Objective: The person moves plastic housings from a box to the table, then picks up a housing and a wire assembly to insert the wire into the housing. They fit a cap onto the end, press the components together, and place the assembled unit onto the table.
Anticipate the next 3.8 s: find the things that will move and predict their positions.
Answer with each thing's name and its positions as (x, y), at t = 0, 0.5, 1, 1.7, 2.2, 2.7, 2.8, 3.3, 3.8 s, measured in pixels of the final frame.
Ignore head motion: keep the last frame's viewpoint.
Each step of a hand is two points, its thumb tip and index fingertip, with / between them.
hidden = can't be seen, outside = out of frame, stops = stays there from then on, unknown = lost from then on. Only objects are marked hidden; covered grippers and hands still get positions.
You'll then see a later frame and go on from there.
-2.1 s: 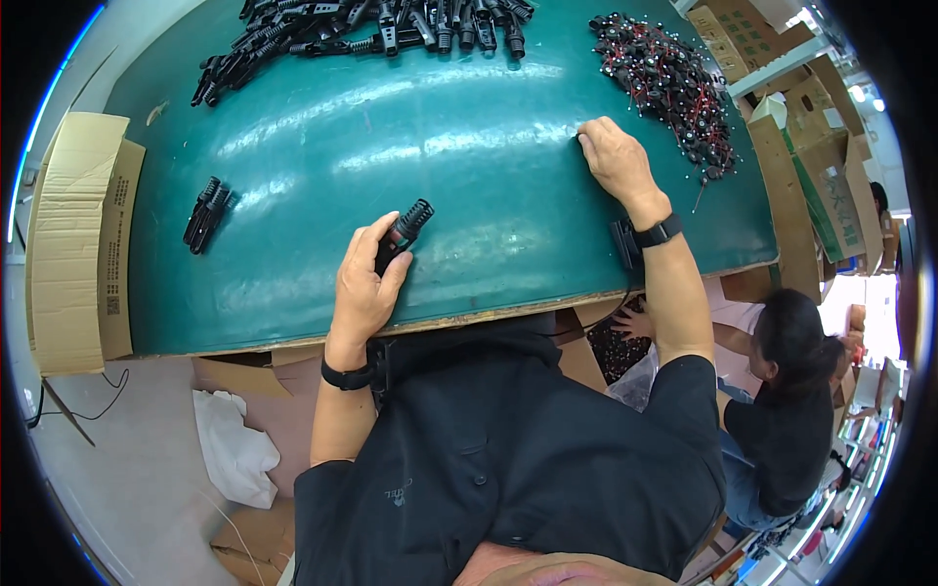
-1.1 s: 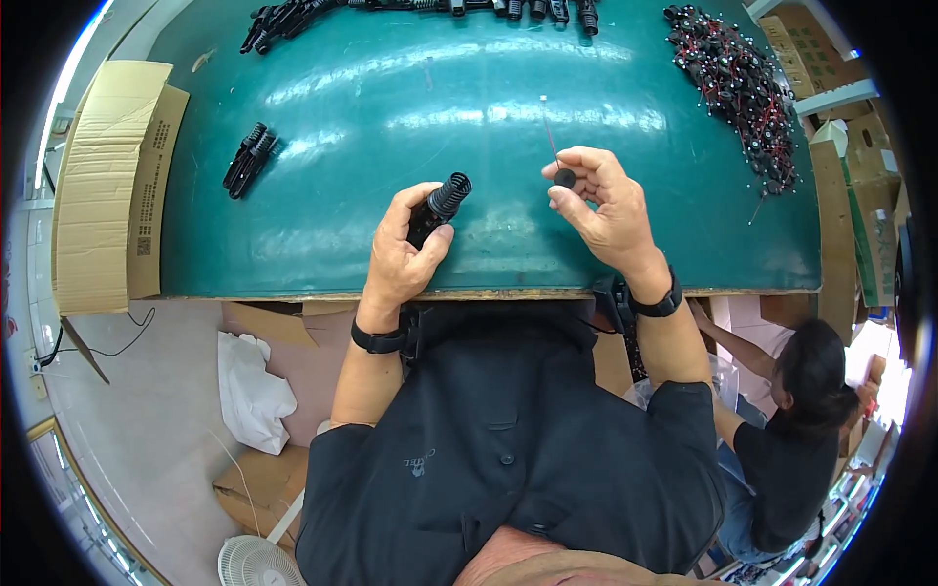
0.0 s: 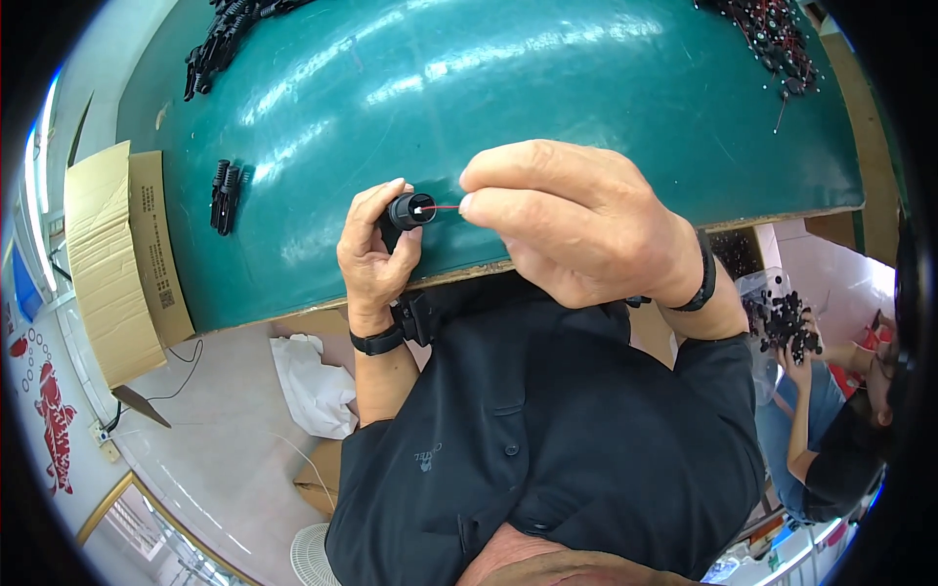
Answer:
black plastic housing: (405, 215) (409, 216) (417, 216) (429, 208) stops
left hand: (417, 230)/(400, 182) (421, 228)/(405, 185) (422, 230)/(410, 184) (434, 231)/(420, 189) (434, 229)/(421, 187) unknown
right hand: (511, 214)/(477, 205) (495, 220)/(466, 210) (477, 204)/(448, 188) (484, 185)/(454, 159) (486, 185)/(463, 156) (495, 187)/(467, 162) stops

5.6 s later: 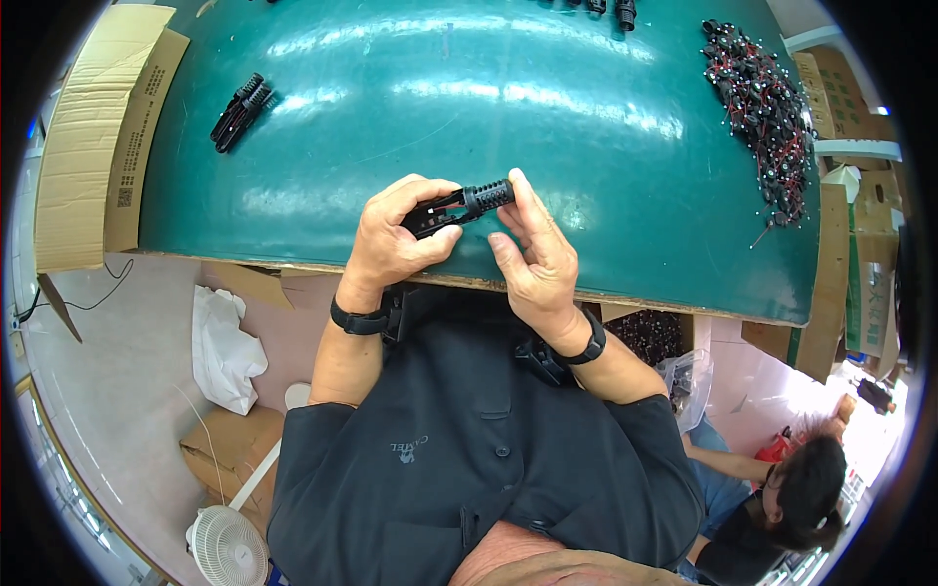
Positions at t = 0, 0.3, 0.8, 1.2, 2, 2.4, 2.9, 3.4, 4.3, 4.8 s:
black plastic housing: (456, 207) (451, 206) (353, 173) (372, 165) (262, 111) (253, 125) stops
round black cap with red wire: (510, 190) (503, 188) (384, 167) (392, 167) hidden hidden hidden hidden hidden hidden
black plastic housing: hidden hidden hidden hidden hidden hidden hidden outside (388, 53) (388, 53)
left hand: (453, 230)/(454, 188) (452, 229)/(451, 188) (343, 190)/(351, 156) (352, 165)/(361, 150) (262, 124)/(245, 107) (272, 188)/(241, 162) (281, 213)/(249, 199) (274, 213)/(245, 200) (273, 217)/(250, 205) (272, 201)/(249, 194)
right hand: (494, 234)/(513, 180) (487, 236)/(510, 180) (517, 248)/(520, 205) (512, 249)/(512, 220) (517, 248)/(513, 231) (481, 120)/(463, 74) outside (308, 4)/outside outside outside

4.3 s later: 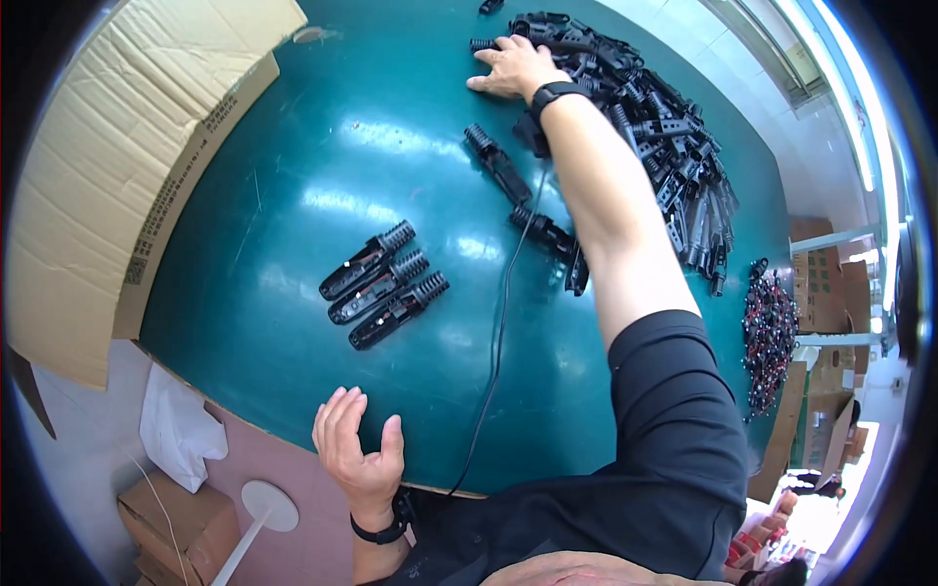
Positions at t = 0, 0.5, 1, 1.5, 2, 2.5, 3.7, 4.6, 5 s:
black plastic housing: hidden hidden hidden hidden (599, 304) (599, 423) (576, 424) (580, 432) (573, 440)
left hand: (392, 419)/(363, 400) (401, 408)/(372, 393) (403, 407)/(371, 395) (392, 403)/(369, 393) (496, 432)/(489, 395) (575, 437)/(598, 407) (574, 440)/(586, 406) (586, 453)/(582, 413) (580, 459)/(578, 423)
right hand: (473, 78)/(482, 48) (509, 138)/(513, 109) (538, 175)/(525, 148) (589, 248)/(587, 210) (613, 331)/(626, 306) (633, 427)/(643, 404) (725, 380)/(726, 369) (660, 435)/(653, 421) (660, 440)/(661, 421)

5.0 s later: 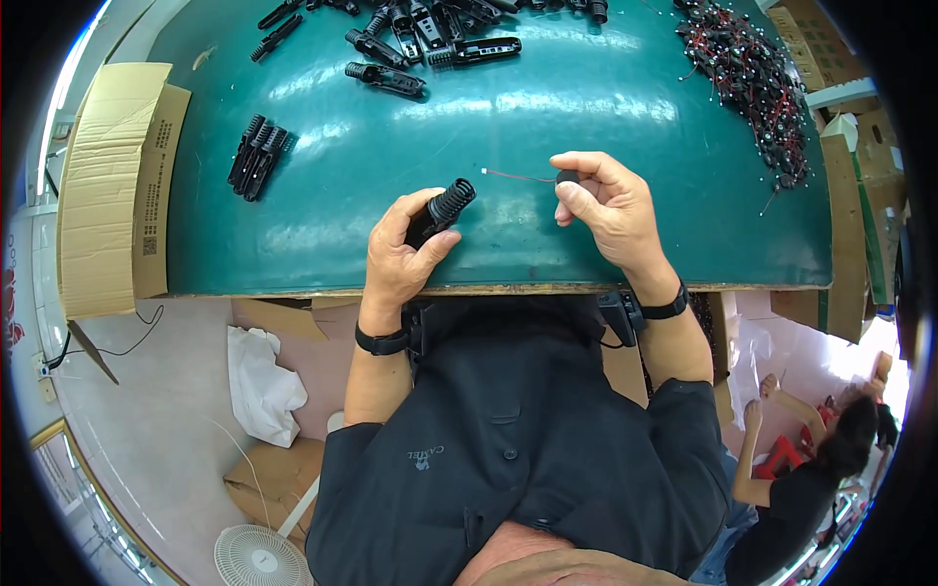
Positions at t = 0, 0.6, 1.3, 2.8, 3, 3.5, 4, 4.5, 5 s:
black plastic housing: (438, 212) (431, 225) (437, 230) (458, 223) (457, 222) (457, 223) (460, 224) (460, 228) (456, 218)
round black cap with red wire: (567, 180) (576, 230) (516, 236) (509, 209) (506, 208) (503, 207) (506, 206) (507, 209) (498, 197)
left hand: (461, 235)/(439, 193) (456, 244)/(438, 194) (459, 248)/(444, 199) (472, 244)/(460, 199) (472, 243)/(460, 198) (471, 244)/(459, 202) stops
right hand: (561, 186)/(552, 162) (562, 245)/(555, 204) (518, 255)/(505, 214) (511, 224)/(501, 192) (510, 223)/(499, 192) (506, 224)/(496, 191) (511, 220)/(498, 190) (513, 221)/(499, 195) (504, 224)/(492, 185)

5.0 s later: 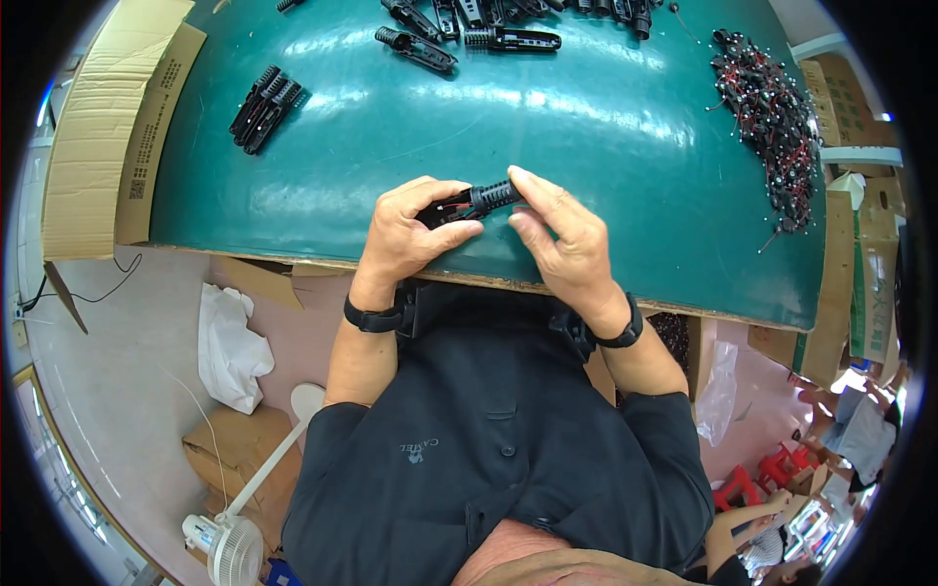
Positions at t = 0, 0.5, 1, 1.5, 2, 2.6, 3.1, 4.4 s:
black plastic housing: (467, 204) (463, 201) (382, 171) (390, 164) (293, 127) (284, 134) stops
round black cap with red wire: (516, 189) (508, 186) (404, 169) (406, 168) hidden hidden hidden hidden
black plastic housing: (416, 48) (416, 48) (416, 48) (416, 48) (416, 48) (412, 61) (439, 136) (440, 154)
left hand: (477, 231)/(468, 190) (473, 224)/(465, 187) (365, 181)/(373, 159) (367, 170)/(373, 149) (292, 145)/(275, 128) (407, 162)/(381, 121) (442, 171)/(433, 136) (438, 185)/(434, 160)
right hand: (515, 217)/(513, 176) (498, 234)/(512, 168) (521, 240)/(530, 190) (518, 239)/(522, 195) (515, 244)/(514, 201) (433, 83)/(441, 69) (636, 109)/(643, 92) (709, 101)/(713, 100)

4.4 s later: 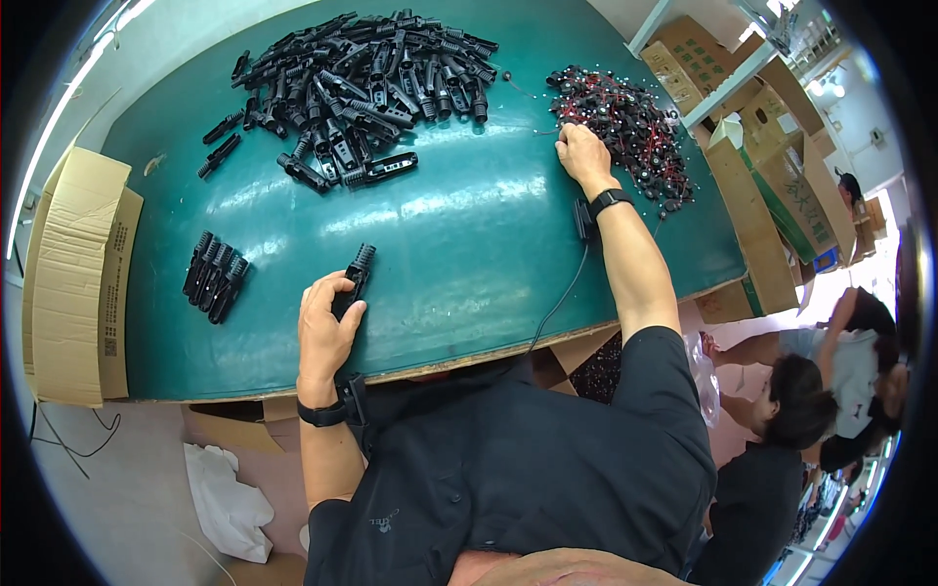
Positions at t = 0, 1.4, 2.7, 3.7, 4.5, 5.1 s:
black plastic housing: (352, 281) (358, 288) (343, 312) (342, 336) (353, 335) (366, 324)
round black cap with red wire: (563, 132) (457, 247) (469, 252) (428, 331) (418, 311) (413, 300)
left hand: (358, 307)/(349, 288) (358, 309)/(348, 294) (352, 334)/(336, 305) (352, 360)/(328, 322) (361, 360)/(337, 324) (377, 345)/(356, 313)
right hand: (560, 142)/(564, 139) (457, 251)/(453, 243) (461, 263)/(453, 241) (429, 344)/(427, 320) (399, 340)/(395, 318) (411, 313)/(410, 288)

